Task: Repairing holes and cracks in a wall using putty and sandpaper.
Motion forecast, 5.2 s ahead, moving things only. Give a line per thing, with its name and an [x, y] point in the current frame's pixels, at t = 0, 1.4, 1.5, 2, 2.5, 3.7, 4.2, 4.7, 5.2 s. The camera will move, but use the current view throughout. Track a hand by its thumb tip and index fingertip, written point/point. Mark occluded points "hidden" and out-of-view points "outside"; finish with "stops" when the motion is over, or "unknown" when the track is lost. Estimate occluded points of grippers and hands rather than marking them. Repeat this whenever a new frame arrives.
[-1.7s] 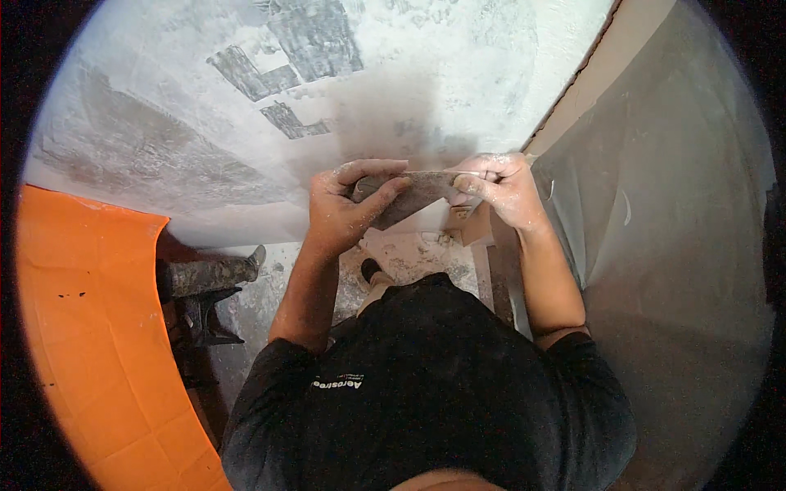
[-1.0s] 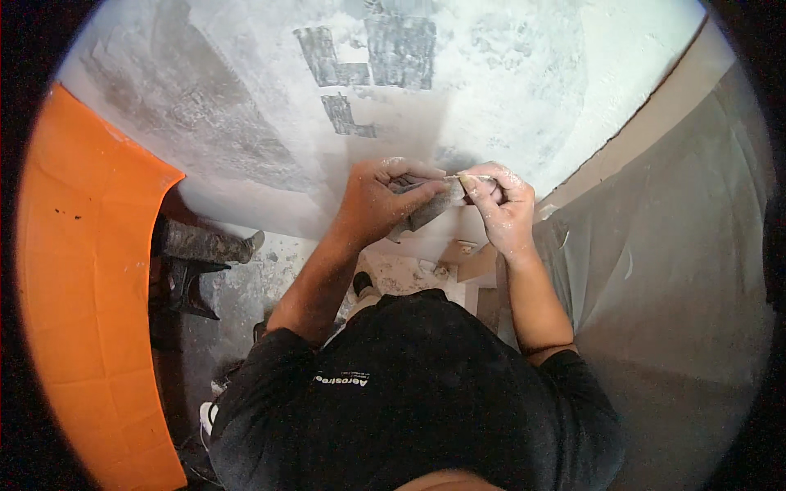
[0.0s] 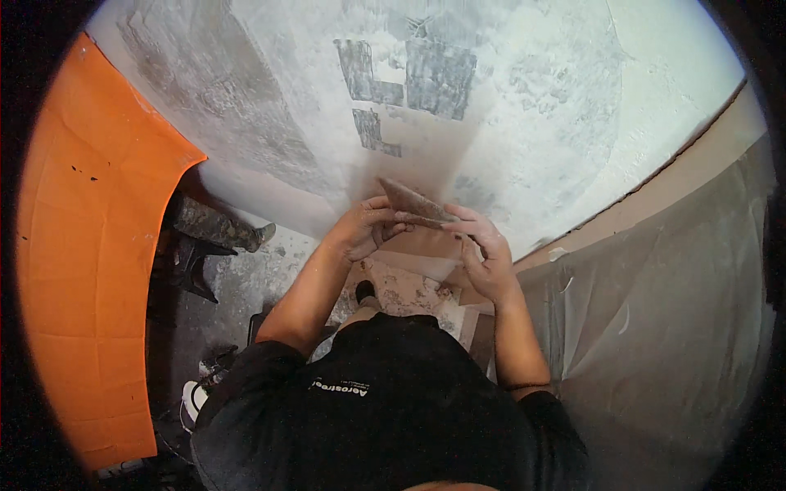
folded gray sandpaper: [414, 205] [449, 241] [455, 240] [444, 220] [411, 219] [435, 236] [396, 245] [371, 199] [357, 159]
left hand: [398, 214]/[408, 207] [439, 254]/[443, 254] [445, 246]/[450, 246] [444, 226]/[436, 233] [408, 223]/[408, 226] [404, 230]/[413, 227] [381, 229]/[383, 224] [360, 172]/[369, 168] [330, 126]/[339, 109]
right hand: [455, 244]/[452, 226] [458, 237]/[467, 235] [471, 246]/[472, 248] [463, 240]/[470, 236] [424, 247]/[422, 239] [439, 229]/[435, 217] [390, 255]/[384, 236] [358, 204]/[368, 180] [348, 156]/[374, 130]

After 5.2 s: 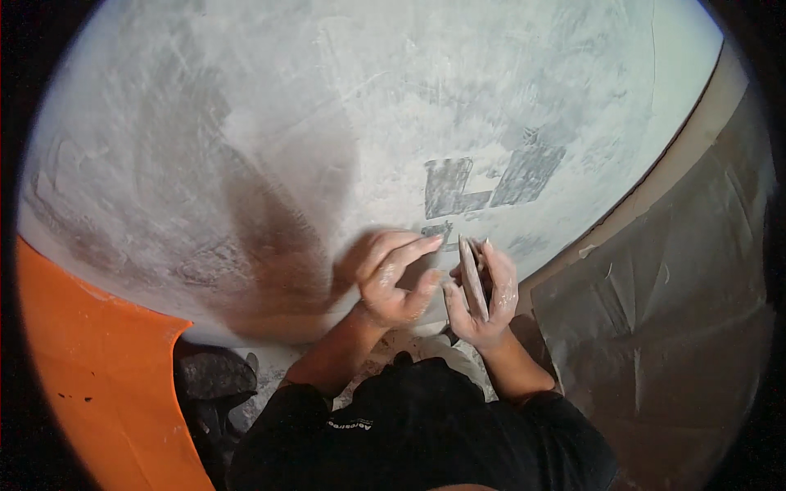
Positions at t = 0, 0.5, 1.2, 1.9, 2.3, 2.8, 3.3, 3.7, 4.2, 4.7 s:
folded gray sandpaper: [472, 280] [453, 238] [453, 207] [460, 220] [460, 218] [459, 215] [465, 209] [464, 203] [461, 204] [457, 217]
left hand: [432, 261]/[434, 240] [395, 236]/[399, 236] [393, 250]/[396, 249] [392, 250]/[399, 251] [394, 252]/[400, 253] stops
right hand: [453, 280]/[476, 245] [447, 226]/[458, 204] [443, 213]/[456, 193] [452, 211]/[461, 187] [454, 209]/[461, 185] [456, 212]/[464, 185] [463, 210]/[465, 179] [466, 212]/[466, 181] [462, 215]/[463, 185] [460, 216]/[458, 190]

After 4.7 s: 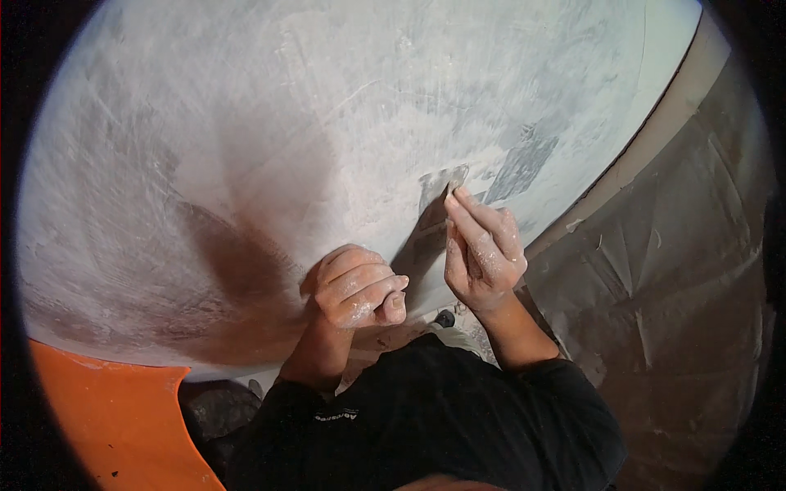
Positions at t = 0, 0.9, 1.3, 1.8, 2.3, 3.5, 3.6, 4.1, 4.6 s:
folded gray sandpaper: [456, 226] [440, 233] [443, 234] [444, 236] [450, 242] [462, 250] [459, 253] [467, 247] [479, 319]
left hand: [398, 281]/[401, 278] [399, 276]/[399, 277] [399, 276]/[398, 279] [398, 278]/[396, 278] [396, 279]/[396, 280] [393, 277]/[395, 276] [394, 277]/[395, 278] [392, 272]/[393, 276] [420, 276]/[460, 216]
right hand: [456, 223]/[454, 199] [439, 225]/[435, 202] [437, 220]/[436, 198] [439, 219]/[435, 197] [441, 223]/[440, 202] [456, 219]/[454, 201] [455, 226]/[452, 207] [461, 234]/[463, 214] [484, 327]/[484, 313]

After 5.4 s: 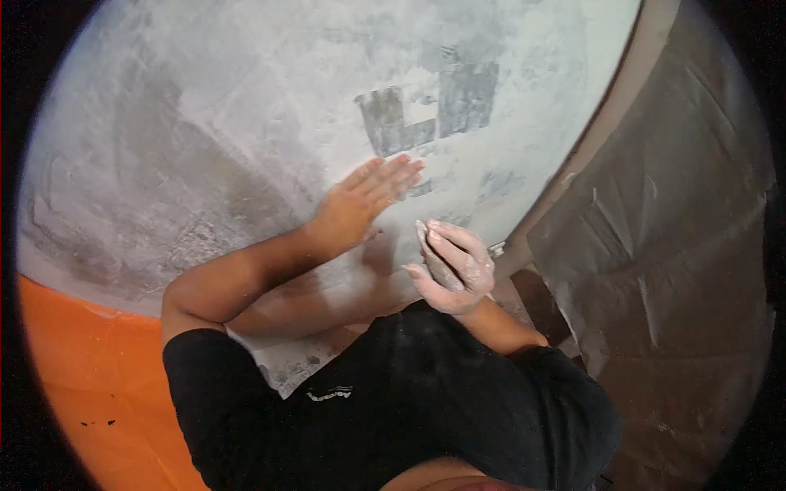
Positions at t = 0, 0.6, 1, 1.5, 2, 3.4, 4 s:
folded gray sandpaper: [436, 258] [451, 221] [429, 219] [404, 212] stops
left hand: [386, 233]/[420, 175] [406, 271]/[412, 245] [399, 236]/[396, 231] [345, 217]/[343, 228] [354, 222]/[345, 233] stops
right hand: [413, 261]/[429, 234] [440, 222]/[445, 207] [421, 210]/[427, 192] [408, 209]/[400, 192] [407, 208]/[399, 195] [404, 205]/[397, 192] [404, 203]/[394, 191]

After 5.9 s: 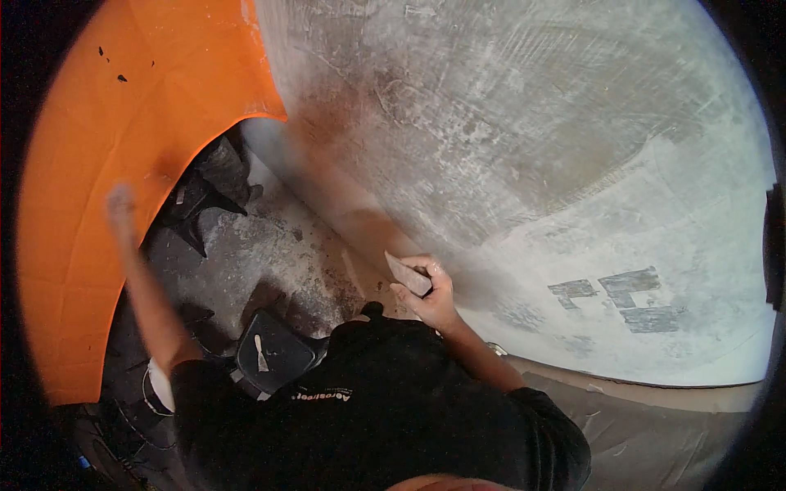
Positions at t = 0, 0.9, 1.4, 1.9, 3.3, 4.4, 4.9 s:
folded gray sandpaper: [409, 275] [461, 401] [482, 423] [496, 406] [526, 332] [508, 322] [516, 317]
left hand: [117, 194]/[120, 189] [454, 383]/[454, 381] [482, 404]/[482, 401] [481, 392]/[482, 385] [537, 320]/[534, 307] [521, 317]/[516, 313] [531, 307]/[527, 298]
right hand: [402, 283]/[406, 263] [459, 398]/[454, 385] [484, 420]/[467, 416] [497, 413]/[491, 398] [534, 320]/[520, 312] [508, 326]/[493, 318] [523, 323]/[503, 330]

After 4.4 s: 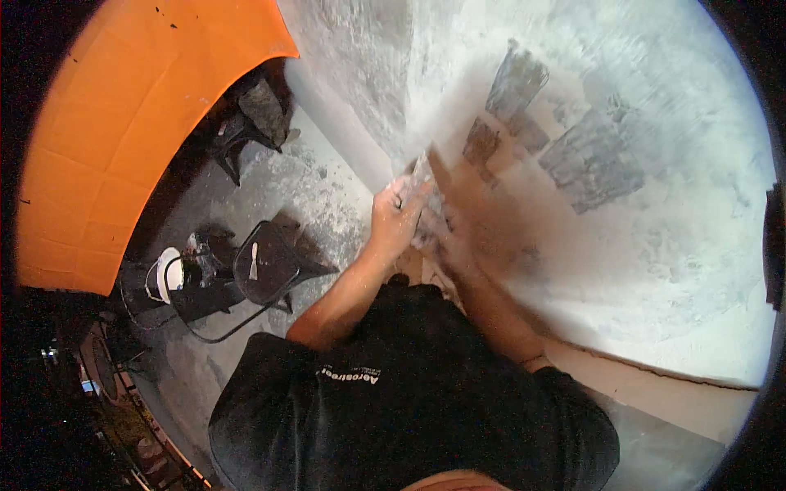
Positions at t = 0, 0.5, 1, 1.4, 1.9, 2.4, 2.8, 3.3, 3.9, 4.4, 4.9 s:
folded gray sandpaper: [426, 203] [439, 201] [433, 197] [451, 195] [451, 191] [457, 176] [453, 178] [447, 212] [451, 215] [450, 221] [432, 211]
left hand: [430, 188]/[431, 189] [446, 181]/[451, 178] [451, 174]/[451, 181] [464, 165]/[458, 163] [456, 162]/[446, 169] [462, 153]/[452, 162] [460, 157]/[455, 164] [457, 190]/[460, 188] [463, 189]/[464, 184] [459, 197]/[459, 192] [430, 173]/[426, 175]
right hand: [430, 212]/[420, 206] [453, 216]/[431, 223] [442, 213]/[422, 232] [454, 203]/[433, 212] [442, 208]/[432, 225] [441, 205]/[429, 221] [436, 210]/[424, 225] [457, 207]/[462, 192] [446, 212]/[451, 196] [426, 230]/[439, 205] [426, 225]/[439, 198]

